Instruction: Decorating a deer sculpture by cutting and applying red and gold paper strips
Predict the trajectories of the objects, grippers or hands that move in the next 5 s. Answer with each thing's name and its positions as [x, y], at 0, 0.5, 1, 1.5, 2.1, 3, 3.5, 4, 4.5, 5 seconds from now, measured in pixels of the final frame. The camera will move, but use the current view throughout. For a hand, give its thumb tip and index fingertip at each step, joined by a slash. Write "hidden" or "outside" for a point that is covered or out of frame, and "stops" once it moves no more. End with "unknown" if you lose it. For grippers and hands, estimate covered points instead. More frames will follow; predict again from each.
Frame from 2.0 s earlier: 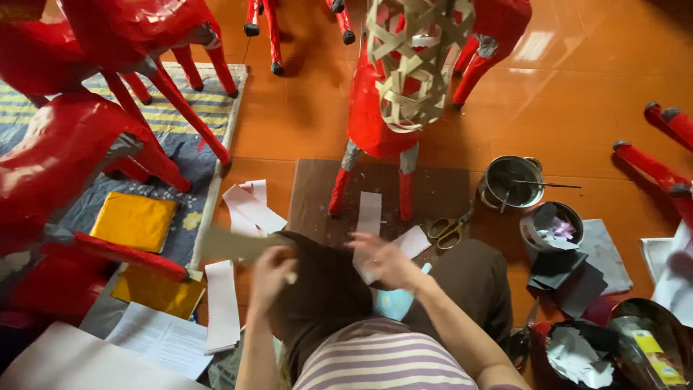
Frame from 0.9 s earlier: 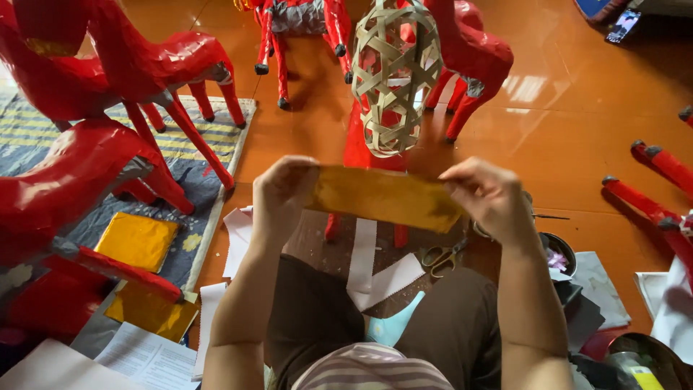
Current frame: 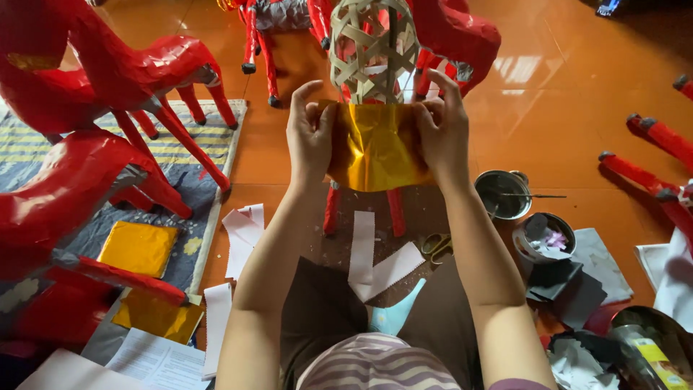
red deer sculpture with woven bamboo head: [371, 92] [371, 92] [386, 85] [388, 83] [371, 82] [299, 86] [270, 92] [266, 101] [244, 144] [240, 183]
gold foil sheet: [375, 146] [373, 140] [368, 138] [374, 136] [369, 133] [285, 93] [259, 93] [275, 113] [291, 164] [314, 215]
left hand: [329, 105]/[321, 87] [353, 105]/[348, 88] [351, 100]/[343, 82] [327, 99]/[327, 82] [364, 82]/[358, 64] [242, 62]/[264, 59] [210, 74]/[241, 63] [217, 90]/[245, 76] [235, 156]/[259, 136] [260, 214]/[289, 195]
right hand: [421, 107]/[426, 76] [389, 107]/[401, 74] [408, 96]/[416, 68] [405, 95]/[414, 63] [398, 88]/[405, 55] [313, 125]/[321, 71] [296, 131]/[297, 103] [301, 139]/[302, 94] [315, 202]/[344, 165] [330, 238]/[355, 182]

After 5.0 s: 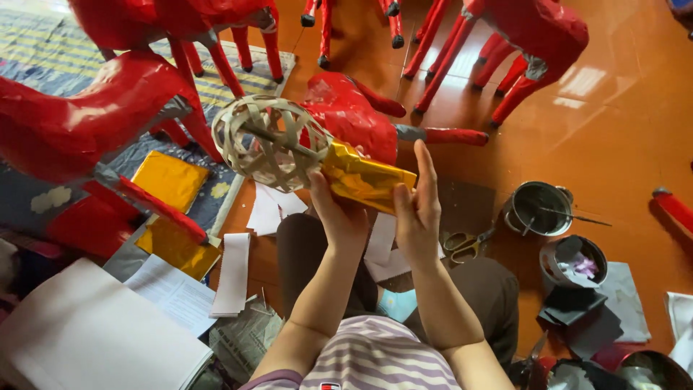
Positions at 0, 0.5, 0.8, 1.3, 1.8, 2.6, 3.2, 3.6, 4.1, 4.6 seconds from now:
red deer sculpture with woven bamboo head: [341, 117] [336, 122] [345, 123] [352, 124] [357, 125] [360, 125] [358, 124] [350, 113] [352, 114] [345, 114]
gold foil sheet: [366, 179] [365, 188] [368, 183] [368, 177] [377, 179] [377, 177] [364, 167] [354, 152] [352, 159] [341, 158]
left hand: [312, 166]/[343, 153] [313, 174]/[323, 162] [321, 177]/[328, 162] [326, 174]/[339, 160] [344, 174]/[339, 154] [340, 161]/[341, 156] [339, 172]/[342, 165] [318, 141]/[331, 137] [317, 158]/[327, 147] [300, 151]/[319, 143]
right hand: [380, 206]/[418, 154] [364, 219]/[363, 213] [378, 196]/[380, 184] [368, 196]/[374, 188] [380, 190]/[390, 207] [399, 230]/[385, 223] [412, 199]/[379, 204] [368, 188]/[362, 184] [351, 169]/[362, 157] [346, 188]/[369, 123]

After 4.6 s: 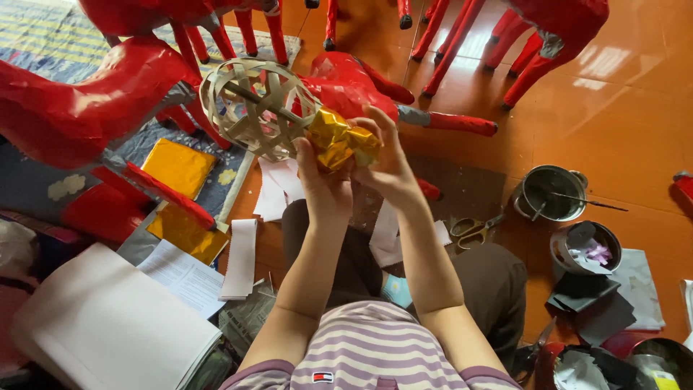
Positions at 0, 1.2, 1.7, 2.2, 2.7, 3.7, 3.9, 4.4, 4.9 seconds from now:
red deer sculpture with woven bamboo head: [344, 95] [357, 99] [359, 97] [352, 93] [366, 70] [435, 40] [438, 41] [446, 40] [447, 38]
gold foil sheet: [341, 141] [337, 144] [347, 146] [350, 146] [343, 67] [437, 78] [440, 81] [445, 85] [446, 83]
left hand: [298, 134]/[319, 127] [312, 141]/[332, 128] [324, 139]/[346, 129] [324, 141]/[331, 128] [315, 57]/[331, 46] [442, 44]/[444, 63] [445, 47]/[449, 56] [449, 52]/[446, 68] [479, 46]/[459, 65]
right hand: [347, 173]/[369, 104] [363, 158]/[360, 151] [365, 159]/[367, 148] [364, 148]/[378, 118] [366, 103]/[397, 48] [414, 108]/[422, 125] [416, 102]/[423, 123] [438, 101]/[424, 125] [435, 100]/[425, 119]

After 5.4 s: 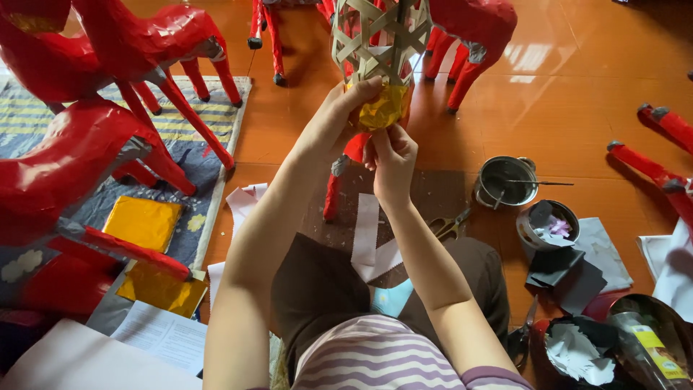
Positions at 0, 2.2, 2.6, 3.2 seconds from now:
red deer sculpture with woven bamboo head: [376, 67] [385, 71] [381, 79] [380, 84]
left hand: [397, 76]/[386, 91] [353, 73]/[363, 58] [332, 63]/[363, 56] [312, 67]/[353, 58]

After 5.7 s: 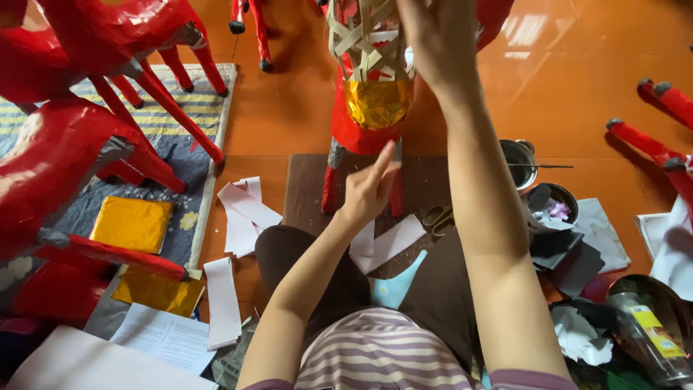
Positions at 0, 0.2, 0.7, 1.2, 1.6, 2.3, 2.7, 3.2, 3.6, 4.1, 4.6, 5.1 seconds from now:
red deer sculpture with woven bamboo head: hidden [379, 78] [379, 78] [379, 78] [379, 78] [379, 78] [379, 78] [379, 78] [365, 54] [359, 50] [353, 59] [348, 57]
gold foil sheet: hidden [375, 99] [375, 99] [375, 99] [375, 99] [375, 99] [375, 99] [375, 99] [365, 88] [353, 96] [351, 95] [345, 98]
white paper strip: [363, 238] [363, 238] [363, 238] [485, 198] [559, 215] [423, 237] [362, 158] [408, 62] [403, 51] [415, 49] [414, 40] [352, 33]
left hand: [391, 170]/[386, 149] [344, 221]/[346, 216] [361, 244]/[348, 232] [352, 233]/[348, 234] [354, 229]/[354, 227] [321, 224]/[329, 214] [323, 138]/[338, 135] [316, 52]/[322, 49] [313, 37]/[325, 39] [325, 45]/[310, 58] [318, 30]/[317, 36] outside

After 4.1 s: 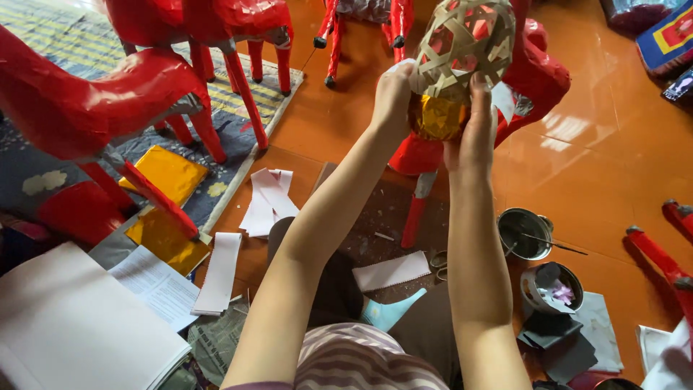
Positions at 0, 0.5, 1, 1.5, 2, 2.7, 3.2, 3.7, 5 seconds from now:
red deer sculpture with woven bamboo head: [446, 87] [436, 93] [438, 88] [440, 88] [443, 88] [446, 93] [441, 99] [431, 109] [424, 143]
gold foil sheet: [439, 116] [432, 118] [431, 116] [433, 115] [434, 114] [436, 119] [425, 125] [428, 129] [438, 168]
white paper strip: [493, 100] [493, 93] [444, 72] [442, 70] [446, 69] [447, 72] [437, 76] hidden hidden
left hand: [420, 74]/[405, 80] [415, 62]/[415, 65] [455, 11]/[465, 29] [462, 19]/[447, 17] [453, 27]/[443, 12] [454, 26]/outside [436, 27]/outside [404, 70]/[399, 57] [366, 198]/[366, 179]
right hand: [474, 77]/[456, 65] [470, 79]/[461, 64] [463, 84]/[453, 73] [514, 74]/[509, 54] [518, 35]/[503, 14] [522, 39]/[574, 18] [519, 15]/[511, 35] unknown

